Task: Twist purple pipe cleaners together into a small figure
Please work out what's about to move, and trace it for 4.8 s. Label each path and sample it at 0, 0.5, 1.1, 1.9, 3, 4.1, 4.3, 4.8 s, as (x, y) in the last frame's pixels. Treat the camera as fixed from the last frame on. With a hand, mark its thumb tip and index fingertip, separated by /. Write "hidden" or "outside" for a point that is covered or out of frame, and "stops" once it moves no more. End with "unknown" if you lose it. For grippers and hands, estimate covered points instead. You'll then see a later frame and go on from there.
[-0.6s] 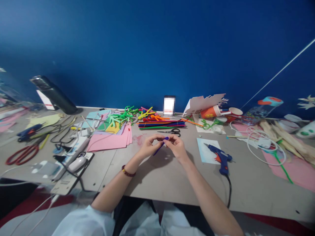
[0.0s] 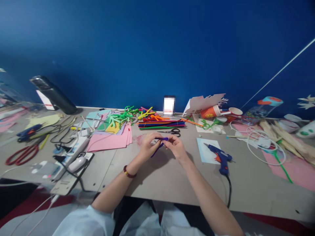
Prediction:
left hand: (161, 140)/(162, 139) (161, 141)/(164, 138) (162, 141)/(165, 140) (168, 143)/(170, 142) (164, 142)/(166, 142) (162, 142)/(161, 144) (162, 142)/(160, 144) (167, 142)/(166, 148)
right hand: (164, 142)/(166, 141) (163, 143)/(164, 143) (165, 141)/(164, 140) (167, 139)/(166, 137) (166, 139)/(166, 135) (171, 136)/(170, 135) stops

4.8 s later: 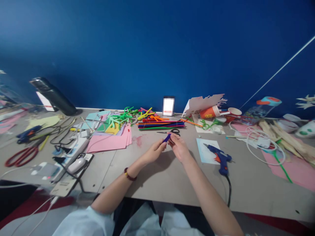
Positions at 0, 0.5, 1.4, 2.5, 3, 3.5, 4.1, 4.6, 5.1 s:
left hand: (166, 143)/(165, 149) (166, 143)/(164, 149) (164, 143)/(164, 147) (159, 139)/(160, 140) (163, 141)/(164, 141) (166, 142)/(168, 149) (166, 142)/(166, 148) (162, 142)/(164, 138) (159, 141)/(161, 140)

